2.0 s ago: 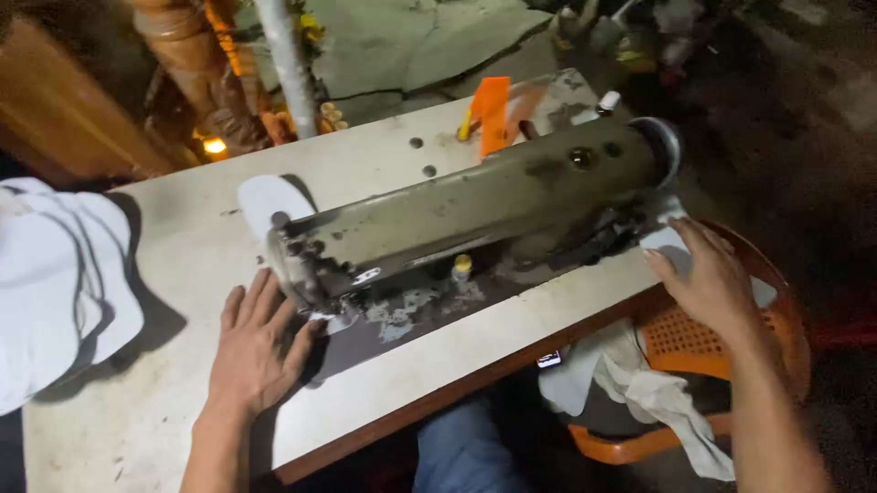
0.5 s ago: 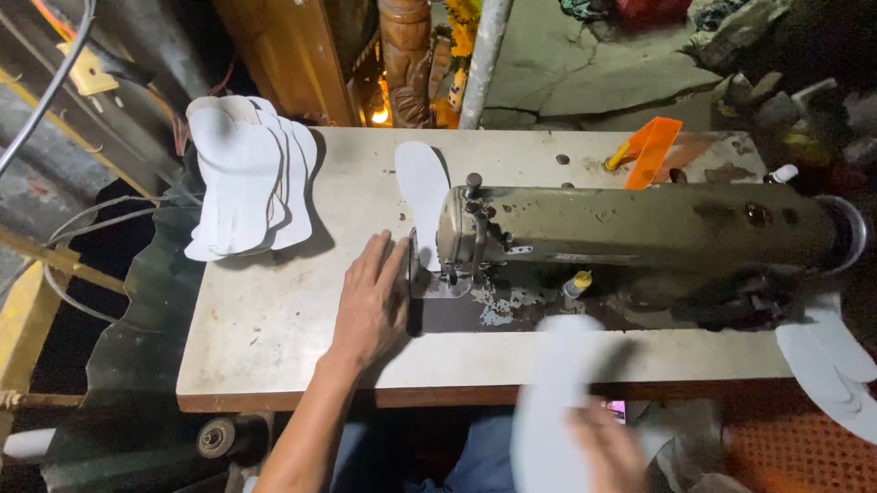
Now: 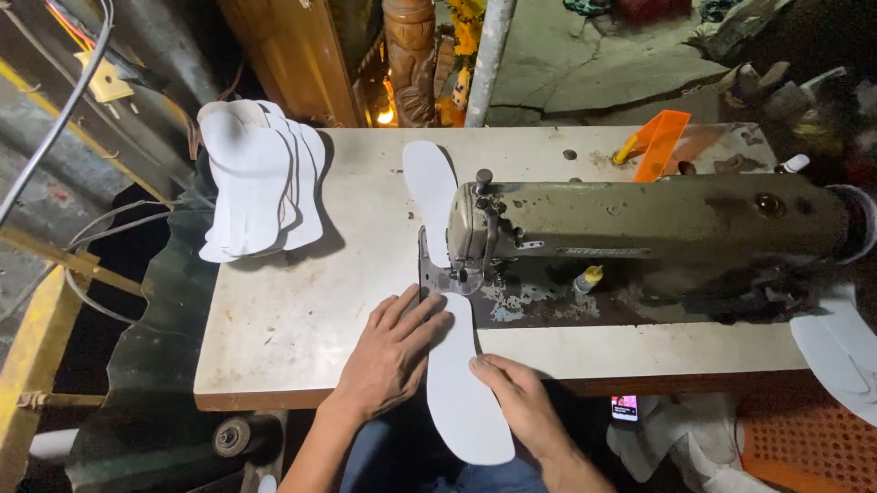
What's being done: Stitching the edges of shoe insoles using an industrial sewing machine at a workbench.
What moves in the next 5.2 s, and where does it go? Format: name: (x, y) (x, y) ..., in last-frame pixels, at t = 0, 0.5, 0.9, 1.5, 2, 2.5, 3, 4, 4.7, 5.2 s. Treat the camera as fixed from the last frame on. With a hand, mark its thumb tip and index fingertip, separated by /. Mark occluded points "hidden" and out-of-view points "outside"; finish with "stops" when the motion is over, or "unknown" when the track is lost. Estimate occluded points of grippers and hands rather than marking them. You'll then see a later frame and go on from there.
white shoe insole: (433, 200) (433, 200) (433, 200) (433, 200) (434, 186) (376, 198) (376, 197) (245, 181) stops
white shoe insole: (459, 377) (455, 350) (455, 355) (457, 346) (454, 339) (449, 325) (444, 311) (454, 281) (460, 277) (478, 262)
left hand: (427, 350)/(448, 315) (416, 329)/(445, 297) (421, 325)/(442, 292) (408, 319)/(432, 281) (428, 267)/(438, 240) (386, 267)/(377, 249) (367, 265)/(370, 247) (302, 273)/(279, 235) (456, 341)/(449, 284) (463, 331)/(452, 275)
right hand: (473, 362)/(461, 368) (472, 342)/(459, 344) (487, 378)/(480, 354) (491, 435)/(490, 373) (472, 424)/(474, 367) (471, 410)/(467, 360) (459, 396)/(460, 353) (455, 375)/(461, 327) (460, 363)/(479, 306) (467, 350)/(491, 296)

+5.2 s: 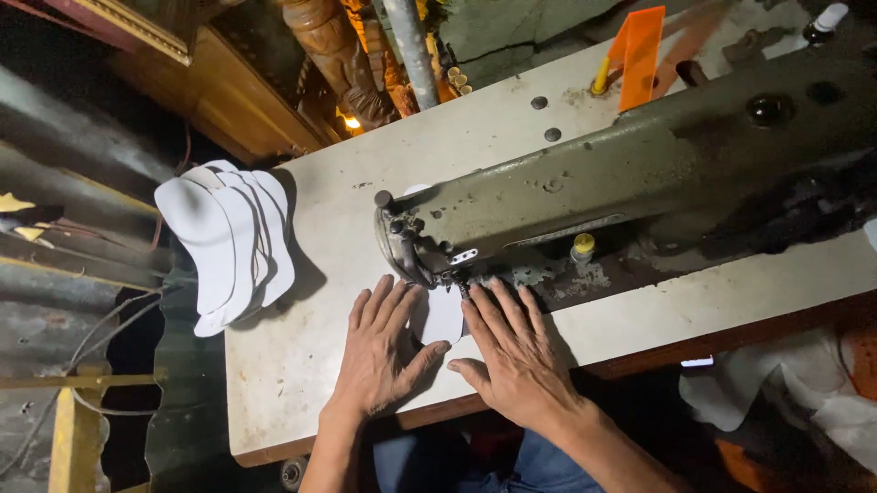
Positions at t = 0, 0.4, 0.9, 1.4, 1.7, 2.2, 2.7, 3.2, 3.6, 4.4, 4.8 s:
white shoe insole: (433, 271) (433, 264) (431, 257) (428, 252) (423, 247) (411, 245) (381, 265) (369, 300) (373, 320) (403, 341) (411, 355)
left hand: (442, 345)/(419, 287) (444, 334)/(419, 283) (442, 325)/(422, 283) (440, 319)/(420, 282) (438, 315)/(420, 277) (437, 309)/(412, 277) (427, 323)/(405, 286) (429, 343)/(412, 304) (427, 354)/(407, 318) (419, 398)/(408, 349) (404, 432)/(386, 396)

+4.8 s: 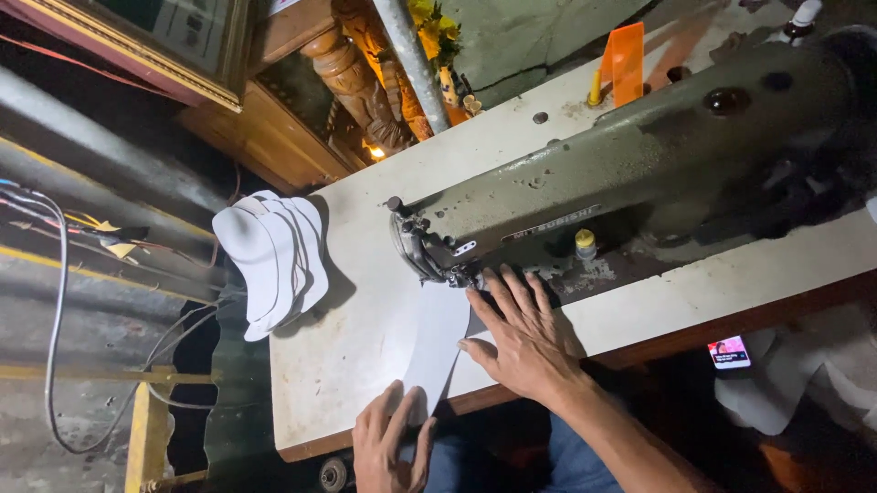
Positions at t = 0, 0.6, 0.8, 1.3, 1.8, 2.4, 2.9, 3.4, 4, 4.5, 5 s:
white shoe insole: (437, 349) (441, 350) (443, 346) (446, 340) (444, 325) (438, 318) (428, 314) (425, 308) (423, 303) (423, 294) (421, 289)
left hand: (433, 421)/(416, 388) (443, 423)/(428, 394) (448, 420)/(431, 393) (457, 412)/(438, 380) (457, 403)/(438, 366) (454, 395)/(438, 364) (447, 390)/(426, 362) (447, 382)/(425, 354) (454, 374)/(428, 347) (457, 361)/(430, 334) (455, 352)/(428, 325)
right hand: (465, 343)/(469, 289) (466, 341)/(467, 292) (467, 341)/(468, 292) (468, 339)/(469, 289) (467, 337)/(467, 287) (466, 338)/(464, 293) (466, 340)/(460, 298) stops

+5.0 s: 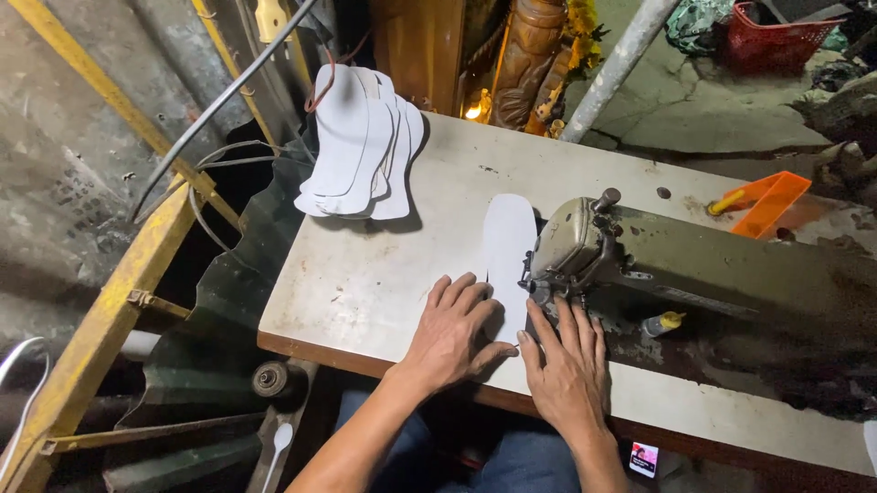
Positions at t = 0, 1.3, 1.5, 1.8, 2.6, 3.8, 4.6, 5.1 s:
white shoe insole: (508, 271) (531, 256) (531, 256) (533, 251) (528, 243) (497, 245) (471, 289) (484, 306)
left hand: (513, 347)/(495, 306) (528, 327)/(525, 277) (528, 324)/(523, 275) (530, 321)/(525, 277) (533, 310)/(530, 265) (517, 308)/(516, 271) (501, 328)/(508, 294) (490, 342)/(490, 293)
right hand: (523, 340)/(530, 302) (539, 338)/(548, 302) stops

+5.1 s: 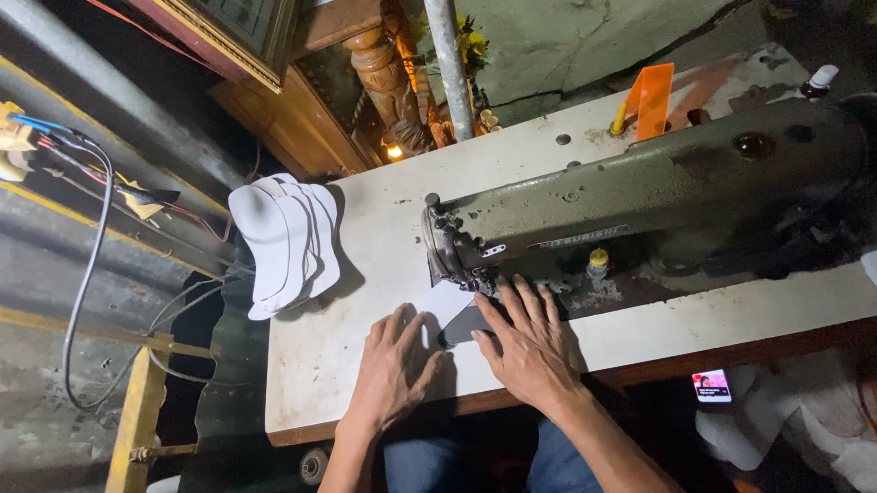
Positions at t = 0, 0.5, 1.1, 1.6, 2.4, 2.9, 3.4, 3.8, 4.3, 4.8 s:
white shoe insole: (422, 326) (442, 347) (461, 352) (469, 349) (469, 336) (468, 328) (467, 319) (466, 311) (464, 302) (462, 294)
left hand: (440, 355)/(424, 312) (451, 372)/(438, 333) (486, 428)/(472, 386) (493, 422)/(480, 389) (496, 406)/(477, 374) (491, 399)/(474, 367) (489, 390)/(472, 360) (482, 383)/(469, 354) (476, 373)/(466, 346) (485, 363)/(463, 342)
right hand: (480, 335)/(477, 293) (485, 329)/(475, 293) (496, 330)/(478, 295) (503, 326)/(479, 295) (497, 320)/(478, 293) stops

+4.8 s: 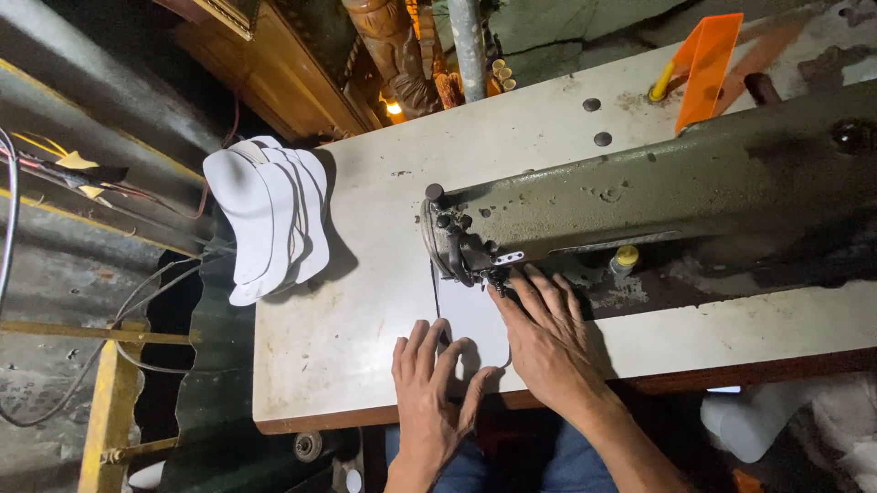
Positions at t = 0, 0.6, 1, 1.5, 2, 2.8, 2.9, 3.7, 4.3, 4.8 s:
white shoe insole: (467, 292) (466, 281) (465, 275) (465, 266) (465, 258) (457, 250) (456, 250) (450, 240) (434, 240) (412, 260)
left hand: (490, 372)/(467, 346) (480, 361)/(460, 331) (484, 356)/(456, 323) (476, 346)/(455, 312) (472, 337)/(453, 300) (476, 325)/(453, 294) (476, 324)/(453, 293) (475, 312)/(447, 277) (475, 309)/(446, 276) (471, 323)/(449, 291)

